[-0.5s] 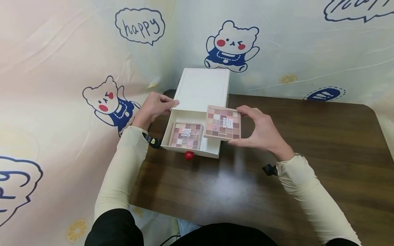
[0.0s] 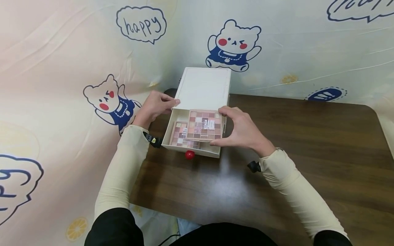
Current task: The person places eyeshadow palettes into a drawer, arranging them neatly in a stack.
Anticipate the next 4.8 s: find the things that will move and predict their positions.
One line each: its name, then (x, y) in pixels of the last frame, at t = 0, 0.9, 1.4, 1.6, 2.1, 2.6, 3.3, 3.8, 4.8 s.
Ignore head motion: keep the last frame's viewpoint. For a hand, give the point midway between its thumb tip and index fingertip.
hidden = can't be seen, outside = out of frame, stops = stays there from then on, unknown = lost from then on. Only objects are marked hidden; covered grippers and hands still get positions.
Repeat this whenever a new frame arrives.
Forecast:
pink eyeshadow palette: (205, 126) (184, 129) (182, 128) (181, 129) (185, 131) stops
right hand: (207, 127) (185, 130) (180, 131) (181, 130) (179, 127) (183, 132) (182, 159) (182, 164) (182, 157)

